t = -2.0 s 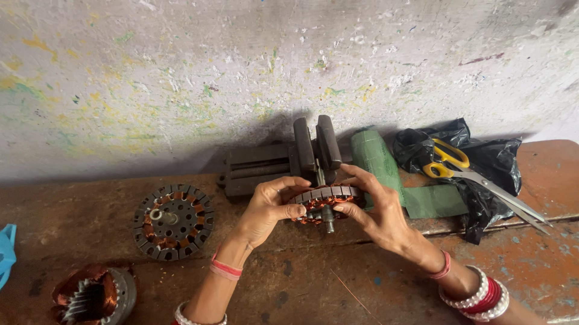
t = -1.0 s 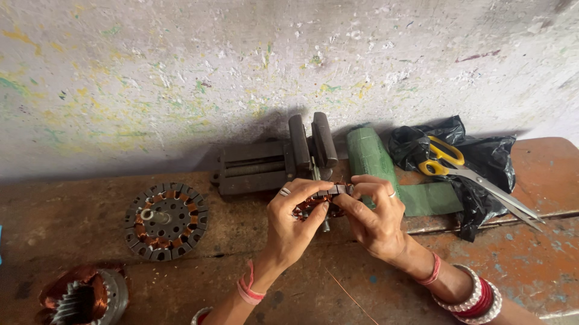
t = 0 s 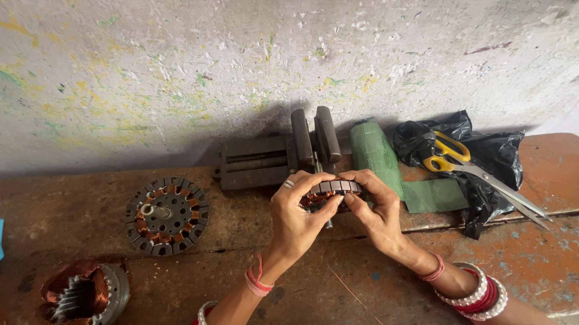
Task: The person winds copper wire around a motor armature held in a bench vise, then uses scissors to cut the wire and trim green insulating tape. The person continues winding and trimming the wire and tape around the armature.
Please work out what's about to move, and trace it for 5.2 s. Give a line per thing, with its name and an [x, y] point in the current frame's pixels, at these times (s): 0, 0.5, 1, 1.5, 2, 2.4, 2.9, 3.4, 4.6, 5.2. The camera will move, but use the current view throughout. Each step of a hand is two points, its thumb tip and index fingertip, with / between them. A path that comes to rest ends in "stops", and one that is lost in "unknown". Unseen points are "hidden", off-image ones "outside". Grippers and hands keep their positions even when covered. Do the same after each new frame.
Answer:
yellow-handled scissors: [470, 169] [470, 169] [470, 169] [480, 174] [481, 173] [489, 161] [444, 151] [440, 176] [319, 246] [289, 234]
left hand: [339, 197]/[332, 177] [337, 198]/[331, 178] [337, 197]/[334, 177] [332, 200]/[331, 175] [331, 204]/[323, 172] [328, 203]/[322, 172] [329, 203]/[324, 173] [329, 205]/[320, 170] [331, 217]/[334, 226] [273, 188]/[296, 202]
right hand: [348, 195]/[343, 177] [351, 194]/[342, 179] [354, 191]/[342, 175] [439, 146]/[440, 127] [427, 165]/[437, 132] [444, 143]/[451, 115] [389, 176]/[377, 158] [399, 165]/[401, 142] [332, 322]/[322, 318] [342, 293]/[332, 276]

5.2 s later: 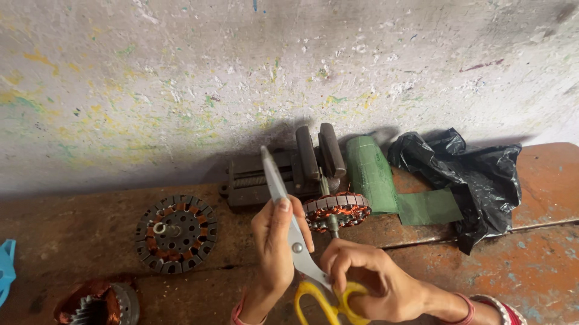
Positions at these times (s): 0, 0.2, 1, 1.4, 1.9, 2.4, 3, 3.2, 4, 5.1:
yellow-handled scissors: [299, 248] [296, 242] [405, 236] [442, 179] [412, 190] [413, 188] [416, 190] [415, 189] [427, 203] [547, 195]
black plastic bag: [470, 177] [470, 177] [470, 177] [470, 177] [470, 177] [470, 177] [470, 177] [470, 177] [470, 177] [494, 179]
left hand: [281, 204]/[304, 216] [271, 201]/[294, 210] [328, 239]/[337, 220] [350, 239]/[352, 234] [366, 255]/[359, 257] [375, 267]/[371, 263] [370, 273]/[367, 274] [372, 273]/[369, 270] [370, 278]/[374, 270] [374, 288]/[380, 278]
right hand: [351, 307]/[340, 290] [353, 306]/[327, 257] [429, 264]/[400, 272] [433, 175]/[432, 173] [407, 183]/[425, 185] [398, 180]/[402, 174] [399, 180]/[404, 167] [397, 179]/[406, 174] [400, 187]/[415, 183] [494, 162]/[501, 159]

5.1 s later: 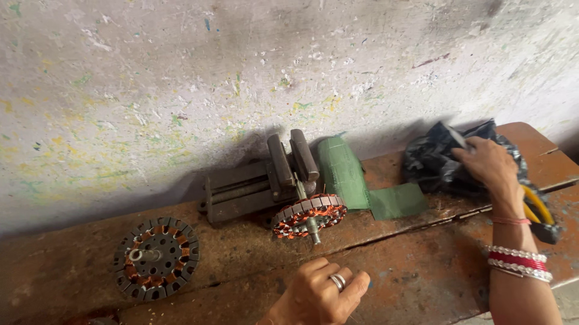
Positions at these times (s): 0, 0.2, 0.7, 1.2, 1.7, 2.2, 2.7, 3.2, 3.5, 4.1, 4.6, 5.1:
yellow-handled scissors: [507, 176] [459, 169] [554, 134] [540, 192] [557, 202] stops
black plastic bag: [457, 167] [433, 164] [452, 175] stops
left hand: [354, 286]/[359, 276] [354, 285]/[356, 280] [364, 308]/[357, 282] [356, 279]/[353, 284] [352, 281]/[356, 271] [356, 281]/[352, 284] [361, 279]/[355, 285] [358, 283]/[355, 286] stops
right hand: [457, 151]/[464, 148] [435, 148]/[428, 147] [527, 129]/[520, 139] [510, 159]/[535, 150] [469, 143]/[411, 139] [460, 153]/[406, 148] [460, 151]/[410, 148] [461, 151]/[412, 148] [461, 150]/[413, 148] [460, 150]/[414, 149] [442, 144]/[405, 148] [441, 146]/[402, 150]

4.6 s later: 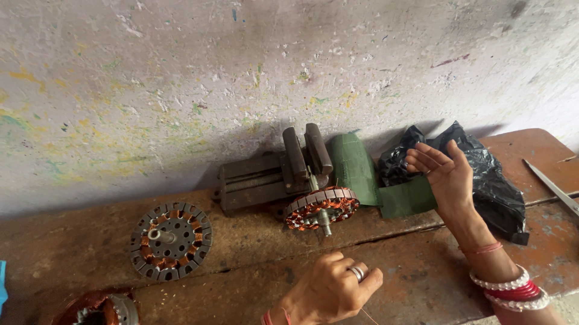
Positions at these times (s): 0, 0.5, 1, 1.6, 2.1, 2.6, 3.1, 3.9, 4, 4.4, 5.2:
black and red scissors: hidden [377, 189] [377, 189] [373, 192] [378, 189] [418, 148] [342, 205] [296, 232] [289, 231] [282, 226] [287, 229]
left hand: [367, 276]/[363, 279] [367, 277]/[364, 279] [365, 280]/[361, 282] [364, 280]/[361, 281] [364, 278]/[360, 281] [356, 261]/[363, 252] [295, 203]/[301, 210] [281, 207]/[302, 214] [272, 208]/[293, 215] [235, 212]/[286, 215] [264, 203]/[279, 203]
right hand: [455, 143]/[417, 147] [454, 145]/[413, 148] [383, 188]/[385, 179] [385, 203]/[386, 186] [385, 216]/[383, 184] [431, 172]/[434, 171] [385, 190]/[385, 195] [349, 212]/[343, 203] [348, 216]/[340, 204] [339, 232]/[331, 203] [334, 263]/[336, 260]

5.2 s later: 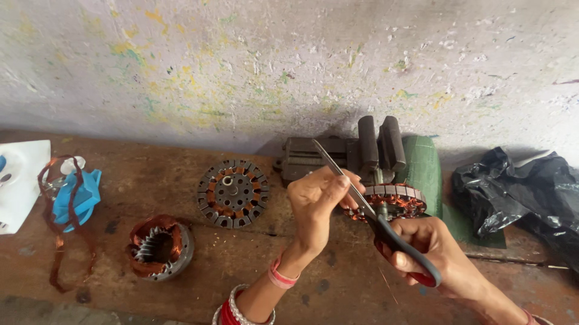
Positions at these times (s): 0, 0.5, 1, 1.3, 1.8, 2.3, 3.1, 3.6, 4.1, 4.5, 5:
black and red scissors: [366, 208] [372, 206] [379, 210] [490, 135] [450, 165] [514, 138] [455, 121] [348, 183] [315, 235] [313, 222] [317, 221]
green insulating sheet: [422, 173] [422, 173] [422, 173] [422, 173] [426, 170] [439, 160] [364, 183] [307, 217] [275, 213] [284, 219] [289, 218]
left hand: [342, 178]/[354, 183] [347, 173]/[351, 179] [347, 174]/[354, 182] [360, 191]/[367, 197] [401, 230]/[395, 235] [401, 226]/[399, 228] [347, 192]/[327, 133] [297, 184]/[288, 174] [272, 166]/[268, 149] [287, 173]/[278, 151] [285, 170]/[276, 157]
right hand: [394, 258]/[392, 257] [440, 237]/[373, 264] [435, 248]/[395, 260] [477, 191]/[455, 186] [445, 193]/[453, 183] [464, 175]/[479, 168] [401, 182]/[420, 174] [326, 231]/[340, 224] [317, 280]/[312, 266] [321, 265]/[321, 272] [323, 267]/[312, 249]

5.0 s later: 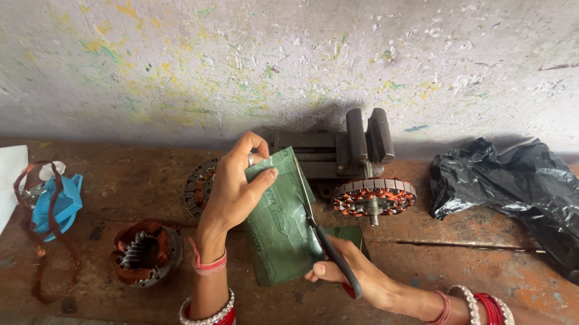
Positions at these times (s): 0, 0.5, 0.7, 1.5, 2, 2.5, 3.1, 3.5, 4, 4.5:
black and red scissors: [310, 219] [332, 194] [357, 185] [424, 180] [422, 184] [423, 189] stops
green insulating sheet: [280, 219] [270, 220] [276, 235] [275, 226] [283, 221] stops
left hand: [274, 170]/[264, 157] [253, 164]/[242, 157] [283, 173]/[283, 168] [322, 188]/[326, 181] [325, 193]/[335, 179] [365, 198]/[366, 174] [369, 202]/[368, 177] [356, 200]/[348, 191] [384, 240]/[365, 253] [403, 286]/[384, 293]
right hand: [317, 266]/[306, 248] [333, 251]/[316, 234] [354, 241]/[343, 217] [444, 189]/[445, 169] [435, 197]/[430, 176] [455, 195]/[444, 195] [405, 234]/[391, 228] [410, 221]/[413, 222] [393, 238]/[396, 231] [393, 248]/[385, 230]

